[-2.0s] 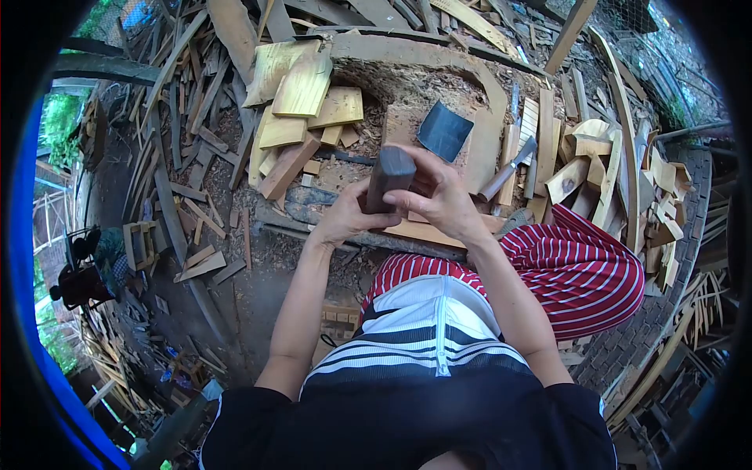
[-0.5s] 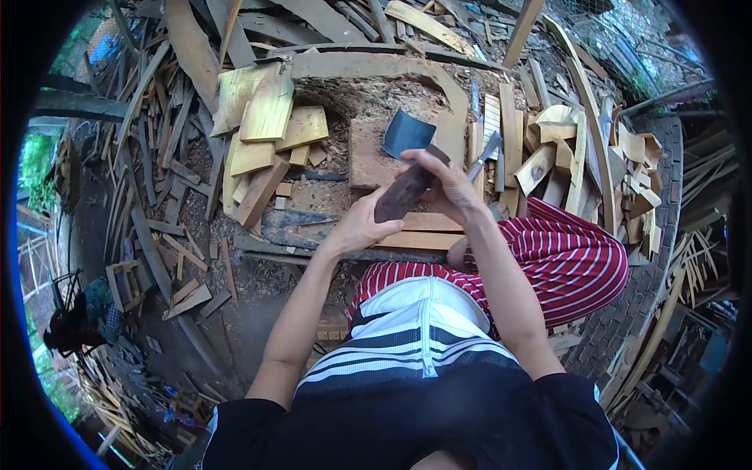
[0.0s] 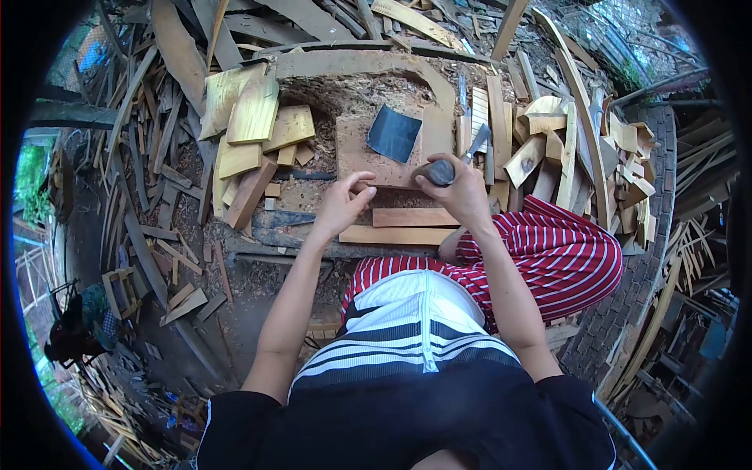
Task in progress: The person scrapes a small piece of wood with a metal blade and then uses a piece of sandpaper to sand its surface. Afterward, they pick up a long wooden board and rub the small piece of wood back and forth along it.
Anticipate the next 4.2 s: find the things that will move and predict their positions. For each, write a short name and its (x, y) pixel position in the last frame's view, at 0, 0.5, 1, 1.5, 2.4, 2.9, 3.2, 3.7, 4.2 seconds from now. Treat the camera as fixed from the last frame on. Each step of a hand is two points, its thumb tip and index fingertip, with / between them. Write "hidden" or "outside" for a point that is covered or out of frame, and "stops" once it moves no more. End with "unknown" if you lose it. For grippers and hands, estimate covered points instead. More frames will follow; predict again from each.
dark rounded wooden handle: (434, 175) (426, 168) (407, 179) (384, 183) (401, 178) (409, 173) (401, 182) (407, 187) (419, 173)
left hand: (372, 191)/(374, 179) (388, 191)/(390, 180) (396, 202)/(392, 190) (377, 208)/(369, 178) (361, 171)/(383, 196) (381, 178)/(386, 175) (396, 192)/(386, 168) (423, 209)/(417, 169) (381, 190)/(377, 165)
right hand: (423, 183)/(434, 166) (412, 178)/(422, 159) (414, 166)/(412, 167) (438, 154)/(415, 149) (440, 158)/(424, 156) (437, 146)/(429, 150) (435, 156)/(420, 161) (423, 162)/(395, 168) (451, 152)/(447, 157)

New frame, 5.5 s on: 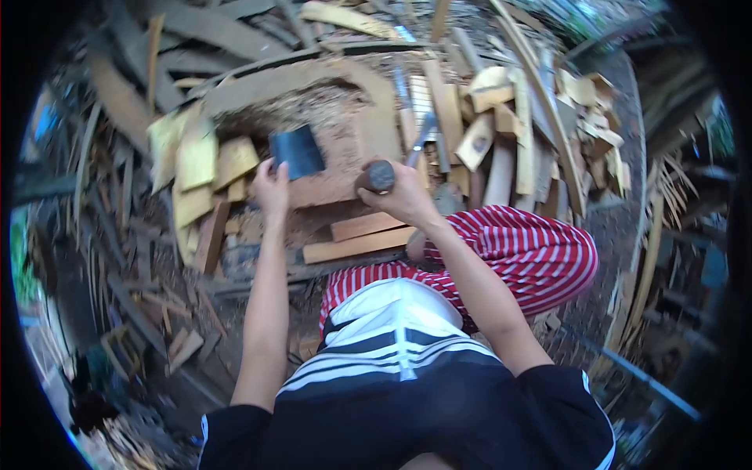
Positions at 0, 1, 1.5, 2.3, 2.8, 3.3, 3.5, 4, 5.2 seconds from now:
dark rounded wooden handle: (376, 179) (542, 147) (542, 147) (542, 147) (534, 144) (586, 159) stops
curled dark sandpaper sheet: (297, 152) (322, 170) (319, 163) (313, 169) (321, 177) (377, 203) (376, 218) (351, 222) (363, 203)
reddish-brown rounded wooden stick: hidden (474, 182) (474, 182) (474, 182) (474, 182) (474, 182) (474, 182) (466, 181) (546, 217)
left hand: (284, 162)/(274, 158) (304, 166)/(297, 169) (311, 164)/(299, 164) (308, 172)/(293, 170) (312, 185)/(312, 190) (371, 209)/(371, 212) (368, 229)/(370, 235) (345, 232)/(347, 236) (365, 209)/(368, 216)
right hand: (364, 192)/(369, 171) (407, 208)/(408, 193) (412, 272)/(413, 259) (478, 225)/(473, 224) (532, 147)/(537, 131) (589, 160)/(584, 157) (587, 153)/(584, 147) (460, 198)/(478, 192) (579, 238)/(562, 236)

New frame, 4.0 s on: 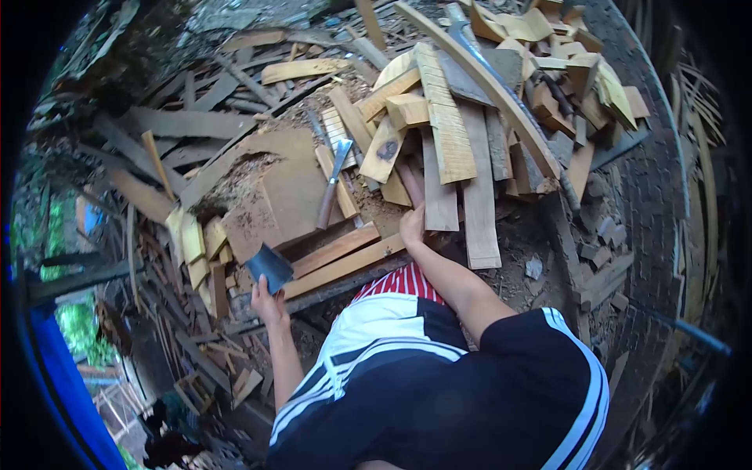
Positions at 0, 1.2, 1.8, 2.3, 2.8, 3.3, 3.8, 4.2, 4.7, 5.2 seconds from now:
curled dark sandpaper sheet: (269, 267) (283, 248) (291, 256) (290, 253) (272, 250) (239, 293) (246, 268) stops
reddish-brown rounded wooden stick: (412, 188) (488, 199) (573, 90) (562, 85) stops
left hand: (260, 276)/(266, 278) (277, 254)/(282, 259) (285, 263)/(292, 266) (285, 260)/(290, 263) (268, 268)/(266, 264) (235, 304)/(236, 304) (264, 306)/(263, 302) (282, 325)/(284, 319) (277, 316)/(279, 311) (290, 326)/(293, 322)
right hand: (407, 208)/(429, 195) (522, 215)/(502, 219) (559, 61)/(549, 62) (400, 183)/(390, 184) (380, 226)/(375, 225) (353, 229)/(359, 203) (367, 207)/(371, 193) (349, 275)/(327, 253) (334, 279)/(319, 264) (337, 281)/(320, 264)

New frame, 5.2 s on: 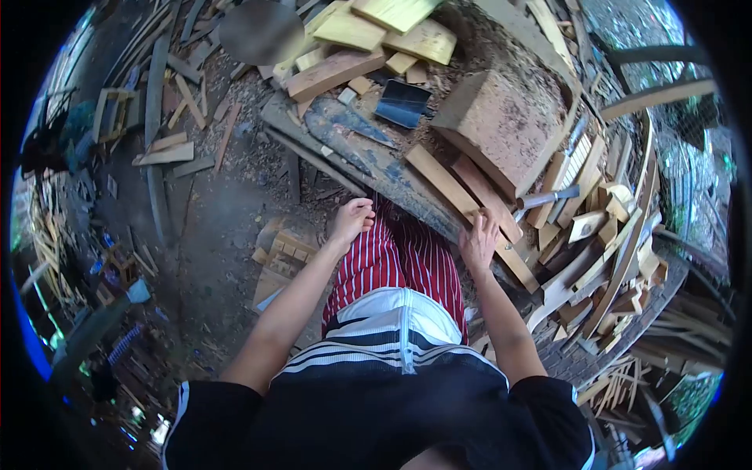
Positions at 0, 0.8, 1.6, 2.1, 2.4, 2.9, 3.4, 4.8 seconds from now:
dark sandpaper sheet: hidden hidden (552, 292) (552, 292) (551, 286) (579, 241) (562, 214) (562, 214)
long pale wooden board: (472, 214) (432, 184) (464, 219) stops
left hand: (369, 206)/(371, 202) (376, 238)/(377, 232) (465, 288)/(462, 276) (429, 299)/(427, 288) (430, 295)/(427, 285) (448, 294)/(444, 282) (431, 318)/(427, 308) unknown
right hand: (464, 233)/(476, 211) (432, 207)/(440, 194) (532, 300)/(533, 299) (530, 311)/(532, 302) (536, 286)/(542, 278) (582, 265)/(584, 262) (498, 226)/(507, 204) unknown

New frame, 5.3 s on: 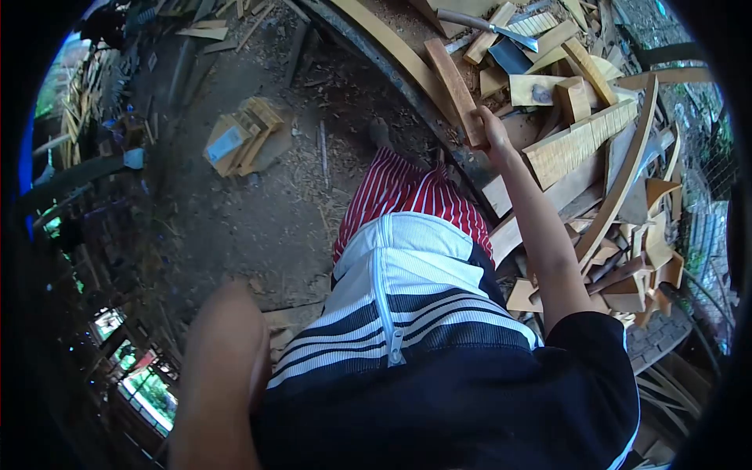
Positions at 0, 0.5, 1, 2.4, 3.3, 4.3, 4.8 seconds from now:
reddish rectangular wood block: hidden hidden (437, 91) (344, 1) (411, 65) (439, 96) outside

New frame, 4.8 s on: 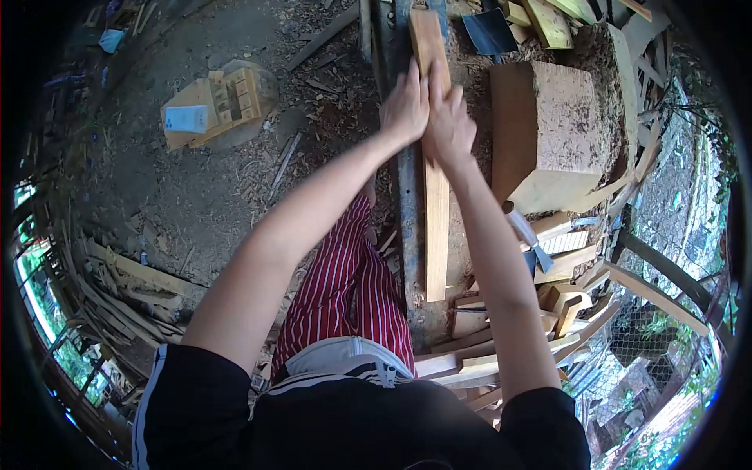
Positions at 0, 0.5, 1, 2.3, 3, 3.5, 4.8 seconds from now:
reddish rectangular wood block: (432, 70) (443, 197) (441, 216) (442, 213) (450, 250) (455, 276) (505, 276)
long pale wooden board: (436, 176) (436, 176) (436, 176) (436, 176) (436, 176) (436, 176) (435, 195)
left hand: (430, 82)/(413, 61) (437, 217)/(426, 184) (435, 235)/(422, 204) (433, 231)/(421, 199) (427, 48)/(409, 26) (446, 280)/(433, 245) (428, 265)/(419, 228)
right hand: (429, 109)/(440, 66) (432, 230)/(447, 198) (433, 249)/(447, 218) (433, 248)/(447, 213) (425, 79)/(435, 33) (438, 303)/(462, 278) (418, 296)/(445, 279)

